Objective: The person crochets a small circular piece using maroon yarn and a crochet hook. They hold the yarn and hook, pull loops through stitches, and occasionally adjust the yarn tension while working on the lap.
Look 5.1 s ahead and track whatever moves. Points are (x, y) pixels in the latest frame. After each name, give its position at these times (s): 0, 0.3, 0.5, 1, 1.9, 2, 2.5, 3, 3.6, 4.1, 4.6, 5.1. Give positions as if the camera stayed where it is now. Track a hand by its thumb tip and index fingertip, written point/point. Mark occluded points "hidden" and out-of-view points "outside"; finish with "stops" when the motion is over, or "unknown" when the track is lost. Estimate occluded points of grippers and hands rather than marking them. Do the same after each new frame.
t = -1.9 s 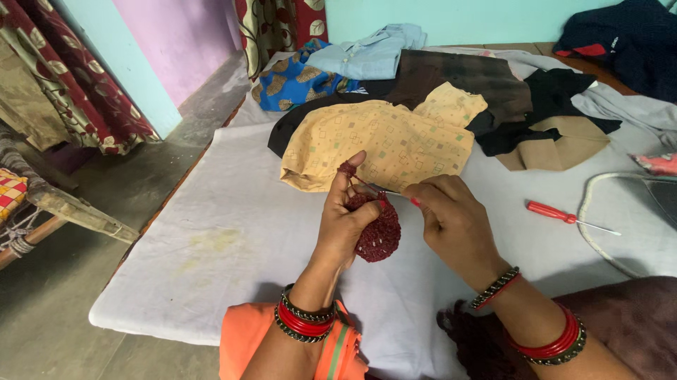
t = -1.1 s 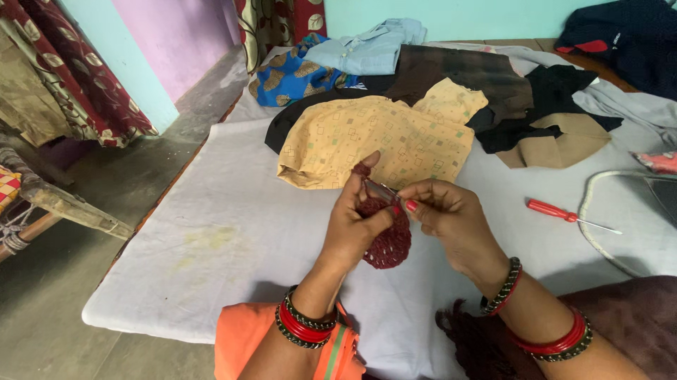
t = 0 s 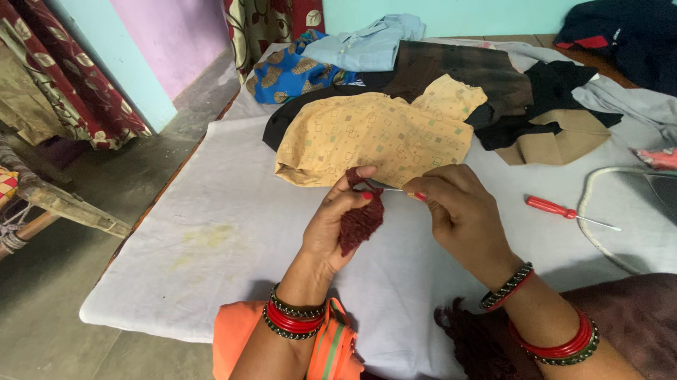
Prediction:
maroon crochet circle: (361, 222) (358, 223) (356, 223) (388, 230) (391, 219) (389, 225) (373, 217) (381, 217) (393, 217) (383, 220) (389, 222) (397, 194)
thin metal crochet hook: (392, 190) (390, 189) (391, 202) (404, 183) (401, 188) (406, 177) (394, 187) (395, 187) (396, 184) (408, 189) (408, 188) (410, 175)
left hand: (364, 197)/(372, 172) (361, 200)/(370, 177) (359, 201)/(367, 180) (391, 211)/(392, 177) (395, 207)/(387, 192) (391, 201)/(370, 172) (365, 190)/(338, 151) (373, 192)/(341, 148) (390, 202)/(324, 151) (377, 203)/(337, 149) (392, 204)/(378, 160) (406, 192)/(399, 154)
right hand: (429, 195)/(411, 187) (416, 203)/(404, 197) (414, 211)/(403, 202) (420, 197)/(413, 183) (416, 199)/(407, 179) (421, 196)/(412, 175) (429, 197)/(408, 186) (436, 199)/(406, 184) (414, 199)/(413, 184) (442, 193)/(419, 184) (430, 191)/(416, 184) (422, 183)/(420, 169)

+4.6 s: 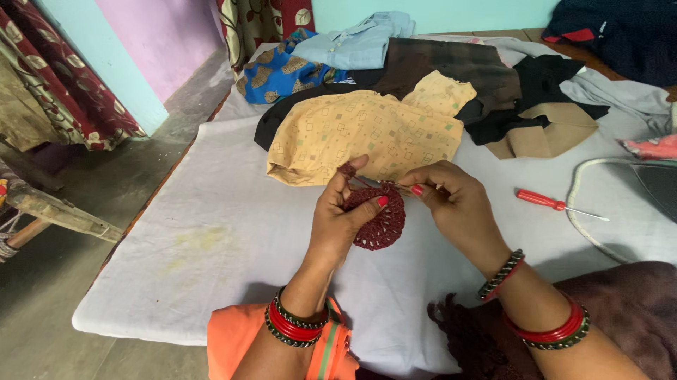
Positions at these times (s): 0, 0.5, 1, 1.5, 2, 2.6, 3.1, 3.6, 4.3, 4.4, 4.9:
maroon crochet circle: (379, 221) (385, 192) (371, 176) (361, 177) (367, 183) (378, 185) (359, 186) (383, 186) (375, 175) (375, 176) (382, 169)
thin metal crochet hook: (396, 186) (399, 173) (391, 140) (392, 146) (395, 145) (392, 141) (386, 148) (396, 137) (393, 139) (393, 137) (400, 134)
left hand: (381, 202)/(366, 159) (394, 190)/(386, 153) (374, 158)/(371, 114) (359, 153)/(366, 137) (375, 154)/(378, 131) (382, 155)/(363, 140) (359, 156)/(360, 145) (386, 162)/(383, 125) (360, 141)/(365, 117) (359, 140)/(366, 118) (388, 182)/(365, 110)
right hand: (417, 188)/(404, 182) (411, 181)/(408, 166) (416, 146)/(403, 135) (415, 149)/(405, 143) (413, 153)/(403, 145) (415, 147)/(406, 137) (419, 151)/(403, 142) (410, 151)/(402, 137) (400, 165)/(397, 139) (403, 163)/(398, 137) (410, 159)/(407, 130)

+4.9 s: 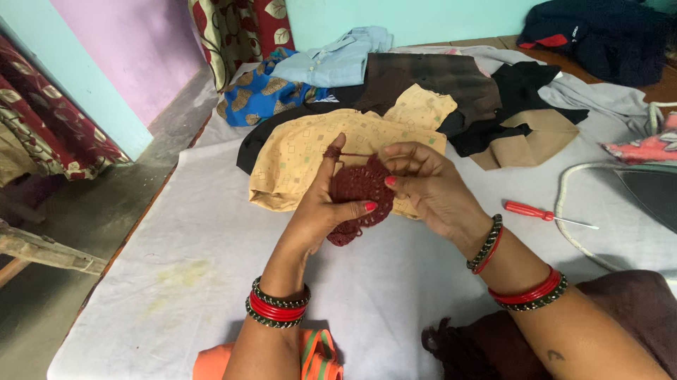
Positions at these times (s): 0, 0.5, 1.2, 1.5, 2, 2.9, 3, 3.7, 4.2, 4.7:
maroon crochet circle: (363, 193) (363, 194) (357, 208) (357, 202) (358, 211) (358, 211) (358, 211) (356, 210) (342, 200) (335, 204)
thin metal crochet hook: (379, 157) (378, 159) (362, 165) (365, 160) (370, 174) (374, 164) (374, 164) (371, 163) (365, 165) (365, 172)
left hand: (369, 207)/(342, 135) (355, 209)/(339, 136) (355, 180)/(344, 138) (346, 169)/(339, 136) (363, 189)/(347, 138) (359, 180)/(337, 131) (358, 180)/(336, 131) (354, 178)/(337, 134) (341, 173)/(346, 151) (335, 177)/(341, 157)
right hand: (390, 182)/(385, 153) (387, 187)/(382, 156) (382, 195)/(373, 162) (380, 192)/(375, 164) (388, 183)/(379, 171) (397, 173)/(385, 161) (396, 173)/(384, 161) (396, 170)/(384, 160) (395, 168)/(382, 162) (391, 174)/(379, 171)

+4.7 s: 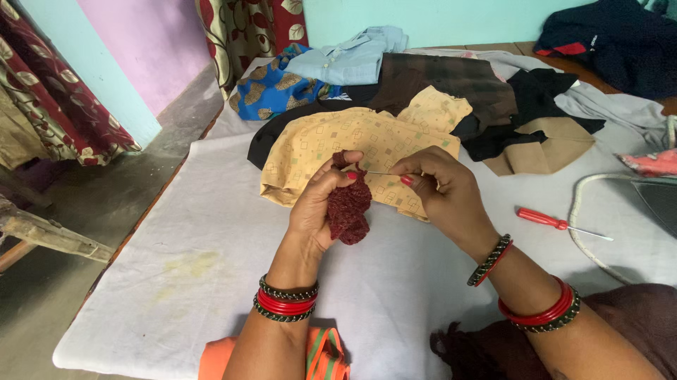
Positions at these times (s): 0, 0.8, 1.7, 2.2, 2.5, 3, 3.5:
maroon crochet circle: (348, 204) (343, 203) (358, 215) (373, 217) stops
thin metal crochet hook: (380, 173) (376, 176) (383, 174) (384, 174) (388, 171) (385, 168) (393, 169)
left hand: (349, 177)/(356, 157) (345, 179)/(356, 167) (363, 186)/(366, 152) (381, 190)/(372, 145) (384, 189)/(378, 174) (386, 187)/(360, 131) (379, 182)/(359, 130)
right hand: (406, 176)/(395, 173) (422, 183)/(396, 173) (411, 178)/(396, 172) (404, 188)/(391, 172) (400, 186)/(391, 176) (402, 182)/(391, 172) (408, 178)/(398, 164)

